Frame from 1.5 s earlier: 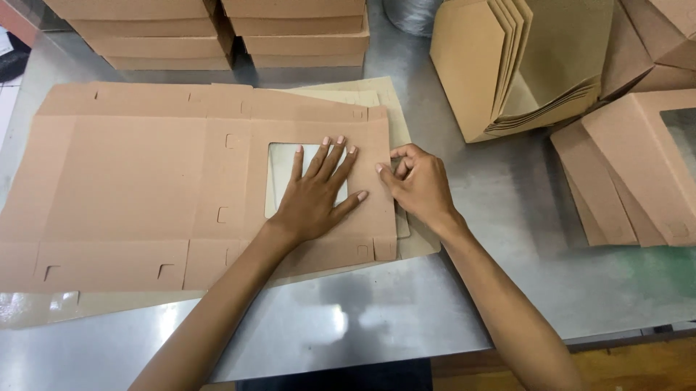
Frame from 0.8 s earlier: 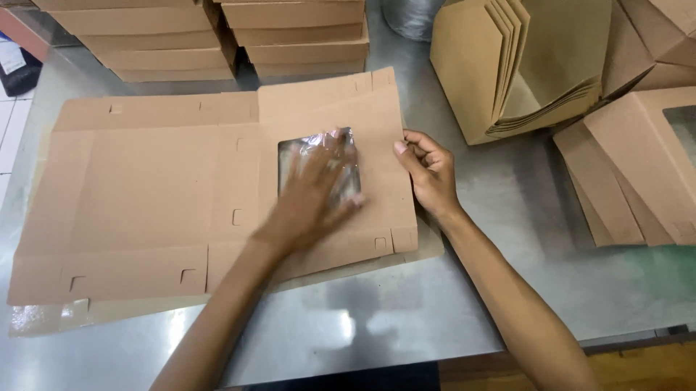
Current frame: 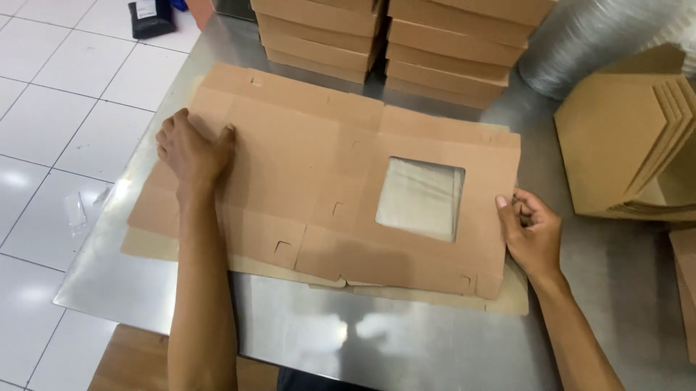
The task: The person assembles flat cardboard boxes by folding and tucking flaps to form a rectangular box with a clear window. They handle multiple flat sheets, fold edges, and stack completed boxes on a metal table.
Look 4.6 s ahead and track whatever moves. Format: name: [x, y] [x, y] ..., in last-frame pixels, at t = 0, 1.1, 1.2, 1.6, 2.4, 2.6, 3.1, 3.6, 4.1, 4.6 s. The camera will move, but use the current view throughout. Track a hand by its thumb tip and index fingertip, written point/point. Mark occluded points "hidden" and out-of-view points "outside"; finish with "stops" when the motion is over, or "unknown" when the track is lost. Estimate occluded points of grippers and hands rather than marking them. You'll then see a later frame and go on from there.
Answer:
flat cardboard box blank with clear window: [326, 180] [308, 187] [307, 183] [308, 180] [311, 176] [309, 173] [311, 173] [307, 175] [304, 176] [302, 174]
left hand: [230, 132]/[187, 114] [347, 165]/[330, 129] [410, 199]/[404, 156] [472, 208]/[464, 168] [458, 197]/[461, 165] [458, 199]/[461, 166] [458, 199]/[463, 166] [457, 202]/[461, 161] [464, 188]/[464, 153] [439, 194]/[459, 156]
right hand: [503, 201]/[504, 194] [491, 187]/[486, 177] [486, 186]/[481, 179] [468, 178]/[492, 201] [472, 213]/[489, 236] [466, 220]/[479, 240] [478, 212]/[499, 182] [427, 207]/[466, 176] [444, 209]/[474, 182] [437, 243]/[439, 211]

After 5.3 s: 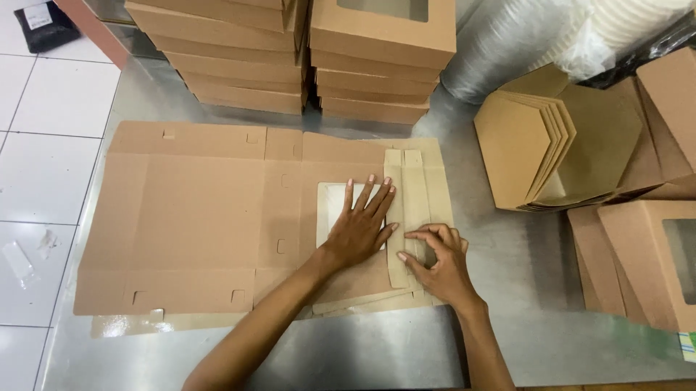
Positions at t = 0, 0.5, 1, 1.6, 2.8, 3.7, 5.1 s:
flat cardboard box blank with clear window: [259, 215] [261, 215] [260, 213] [260, 215] [261, 217] [260, 217] [271, 229]
left hand: [398, 226]/[394, 189] [392, 221]/[395, 190] [393, 219]/[394, 188] [393, 219]/[393, 189] [391, 220]/[392, 188] [394, 218]/[392, 186] [345, 279]/[361, 274]
right hand: [401, 257]/[405, 237] [401, 206]/[410, 199] [394, 171]/[411, 177] [398, 191]/[413, 183] [397, 225]/[410, 219] [397, 185]/[410, 182] [403, 255]/[423, 242]

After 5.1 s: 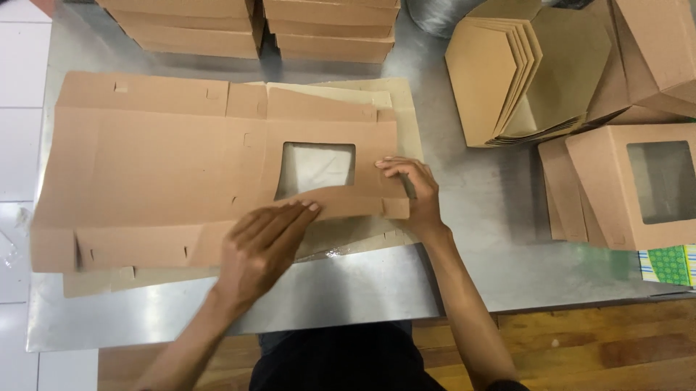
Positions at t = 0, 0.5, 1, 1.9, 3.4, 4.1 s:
flat cardboard box blank with clear window: [223, 174] [206, 123] [221, 146] [225, 182] [232, 176] [232, 171]
left hand: [305, 219]/[319, 213] [296, 129]/[341, 111] [342, 80]/[400, 36] [289, 182]/[280, 154] [379, 204]/[377, 168] [384, 201]/[376, 159]
right hand: [366, 194]/[385, 180] [402, 162]/[425, 193] [407, 151]/[397, 156] [332, 168]/[347, 131] [390, 200]/[390, 200] [391, 206]/[396, 184]

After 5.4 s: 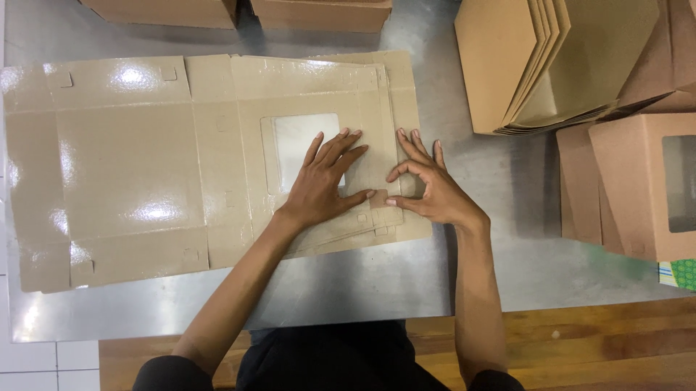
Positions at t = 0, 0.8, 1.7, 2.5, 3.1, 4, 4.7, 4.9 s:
left hand: [373, 192]/[366, 147] [372, 192]/[367, 148] [364, 176]/[367, 148] [372, 135]/[366, 69] [371, 133]/[371, 100] [372, 131]/[372, 109] stops
right hand: [387, 202]/[389, 182] [371, 200]/[390, 184] [374, 201]/[385, 180] [372, 202]/[384, 180] [373, 202]/[386, 179] [370, 88]/[396, 85] [374, 88]/[393, 80] [380, 90]/[392, 80]

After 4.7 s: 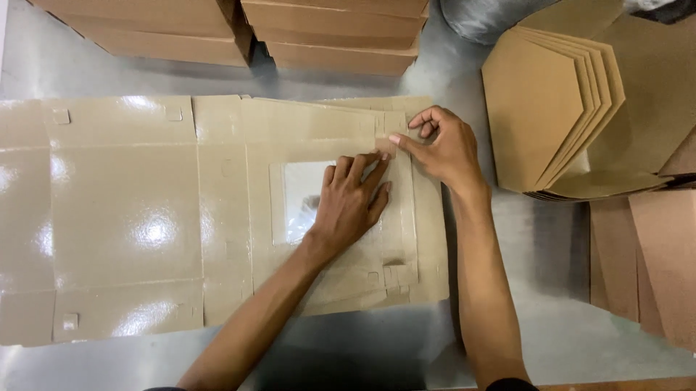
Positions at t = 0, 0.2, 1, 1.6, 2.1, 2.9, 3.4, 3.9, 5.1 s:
left hand: [387, 185]/[387, 161] [387, 185]/[387, 162] [386, 187]/[386, 163] [386, 187]/[386, 161] [386, 187]/[387, 162] [401, 170]/[374, 130] [385, 138]/[376, 137] [388, 137]/[362, 117] [365, 152]/[368, 125]
right hand: [392, 141]/[412, 132] [398, 142]/[411, 131] [386, 146]/[412, 131] [390, 145]/[411, 132] [382, 145]/[411, 131] [407, 267]/[410, 287] [394, 279]/[391, 294] [397, 288]/[406, 270] [372, 286]/[367, 255]

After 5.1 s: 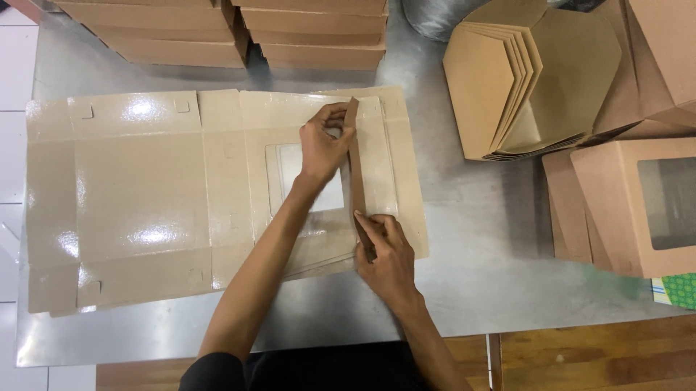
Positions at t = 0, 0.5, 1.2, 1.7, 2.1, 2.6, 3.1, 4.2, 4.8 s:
left hand: [349, 128]/[350, 106] [340, 137]/[352, 134] [358, 214]/[351, 144] [358, 220]/[351, 142] [360, 220]/[350, 142] [357, 219]/[351, 143] [359, 218]/[351, 140] [360, 218]/[351, 140] [355, 224]/[350, 147]
right hand: [361, 241]/[356, 214] [364, 244]/[351, 222] [353, 230]/[366, 184] [366, 229]/[367, 185] [361, 228]/[365, 185] [349, 227]/[365, 185] [358, 230]/[365, 185] [365, 229]/[366, 193] [374, 158]/[372, 148]

